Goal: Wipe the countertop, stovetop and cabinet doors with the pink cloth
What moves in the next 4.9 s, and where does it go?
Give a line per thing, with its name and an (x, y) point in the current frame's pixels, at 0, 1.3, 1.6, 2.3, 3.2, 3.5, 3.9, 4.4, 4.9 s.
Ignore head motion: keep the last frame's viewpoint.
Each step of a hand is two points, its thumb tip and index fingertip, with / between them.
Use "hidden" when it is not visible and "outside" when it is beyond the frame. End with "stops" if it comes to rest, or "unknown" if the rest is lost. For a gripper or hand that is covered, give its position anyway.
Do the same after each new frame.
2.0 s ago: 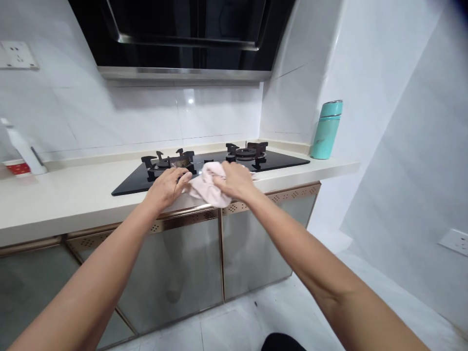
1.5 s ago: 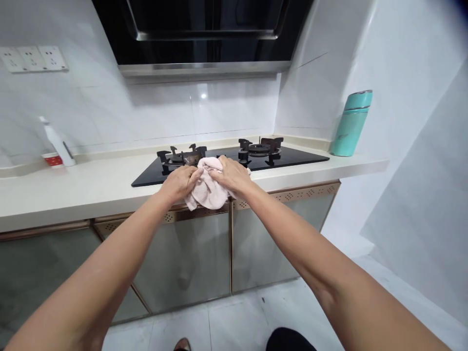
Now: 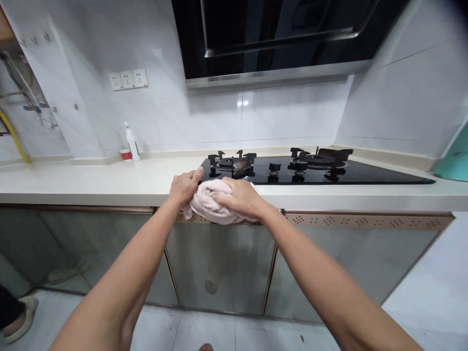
pink cloth: (214, 202) (202, 194) (223, 183) (285, 182) (236, 190) (259, 193) (205, 192) (188, 196) (267, 195)
left hand: (202, 169)/(203, 179) (197, 166)/(198, 165) (198, 168)/(197, 164) (207, 172)/(202, 172) (241, 190)/(230, 175) (274, 203)/(267, 180) (200, 192)/(195, 181) (190, 197)/(180, 184) (278, 213)/(277, 189)
right hand: (214, 197)/(217, 194) (190, 188)/(187, 181) (232, 187)/(229, 185) (282, 179)/(285, 180) (255, 193)/(246, 191) (270, 176)/(267, 181) (273, 180)/(269, 188) (271, 179)/(267, 184) (276, 177)/(271, 180)

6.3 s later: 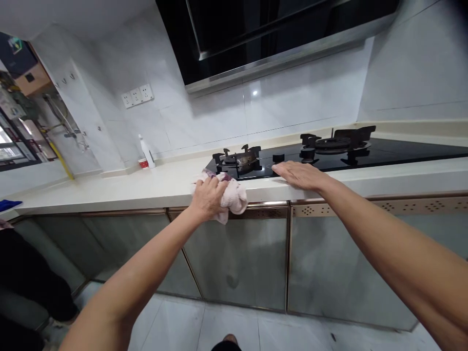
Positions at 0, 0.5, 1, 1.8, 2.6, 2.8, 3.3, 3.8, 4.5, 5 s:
pink cloth: (228, 195) (289, 193) (283, 194) (327, 190) (323, 187) (257, 201) (302, 197) (339, 196) (293, 199) hidden
left hand: (226, 207)/(226, 184) (290, 204)/(290, 168) (251, 174)/(246, 175) (243, 168)/(241, 172) (249, 167)/(241, 169) (242, 166)/(239, 171) (244, 170)/(241, 174) (252, 172)/(244, 178) stops

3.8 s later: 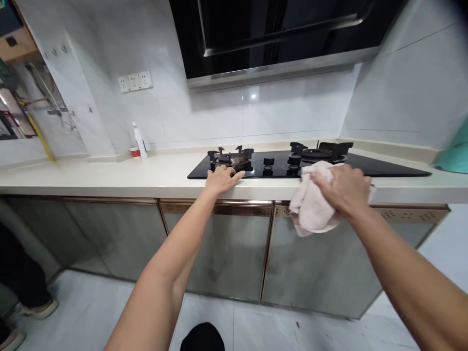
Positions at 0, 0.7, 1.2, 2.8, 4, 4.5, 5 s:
pink cloth: (316, 200) (277, 199) hidden (345, 191) (256, 199) (274, 197) (210, 196)
left hand: (244, 172)/(236, 177) (240, 171)/(234, 176) (242, 172)/(235, 175) (243, 169)/(235, 173) (259, 192)/(254, 159) (276, 201)/(281, 175) (201, 198)/(199, 181)
right hand: (307, 175)/(316, 176) (270, 196)/(277, 180) unknown

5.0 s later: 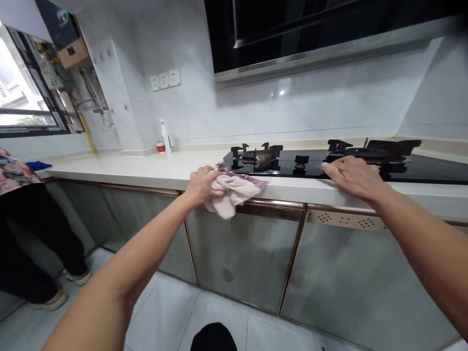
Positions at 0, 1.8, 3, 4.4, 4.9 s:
pink cloth: (233, 191) (278, 194) (277, 203) (221, 197) (314, 205)
left hand: (223, 193)/(222, 175) (273, 203)/(281, 180) (281, 208)/(283, 181) (221, 196)/(219, 176) (316, 205)/(322, 173)
right hand: (323, 166)/(328, 180) (324, 168)/(323, 174) stops

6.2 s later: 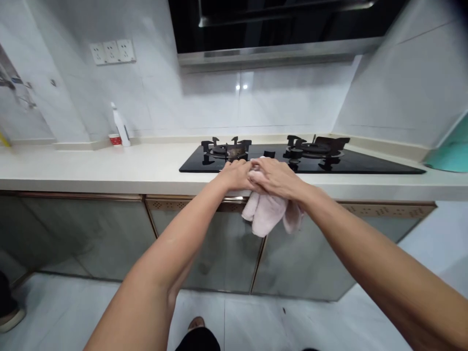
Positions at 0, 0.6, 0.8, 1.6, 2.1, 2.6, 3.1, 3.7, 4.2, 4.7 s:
pink cloth: (268, 205) (316, 194) (313, 194) (303, 196) (329, 194) (267, 196) (241, 198) (246, 194) (192, 194) (294, 197)
left hand: (262, 191)/(255, 166) (268, 183)/(257, 167) (269, 181)/(257, 168) (265, 179)/(254, 168) (267, 179)/(255, 168) (258, 162)/(250, 162) (247, 150)/(242, 151) (180, 156)/(180, 160) (168, 148)/(171, 160) (178, 158)/(172, 163)
right hand: (255, 169)/(251, 164) (308, 160)/(305, 166) unknown

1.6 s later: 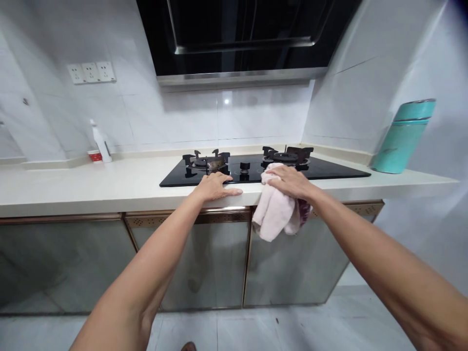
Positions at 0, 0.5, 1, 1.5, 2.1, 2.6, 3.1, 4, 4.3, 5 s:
pink cloth: (278, 205) (300, 201) (245, 206) (220, 211) (227, 206) (174, 210) (270, 207) (231, 214) (255, 207) (306, 207)
left hand: (241, 192)/(233, 180) (243, 191)/(234, 180) (234, 176)/(229, 176) (222, 166)/(220, 166) (161, 172)/(162, 176) (149, 166)/(153, 176) (160, 175)/(155, 180) (159, 177)/(155, 179) (157, 177)/(153, 179) (160, 174)/(153, 177)
right hand: (269, 180)/(265, 174) (290, 172)/(290, 172) (231, 182)/(224, 180) unknown

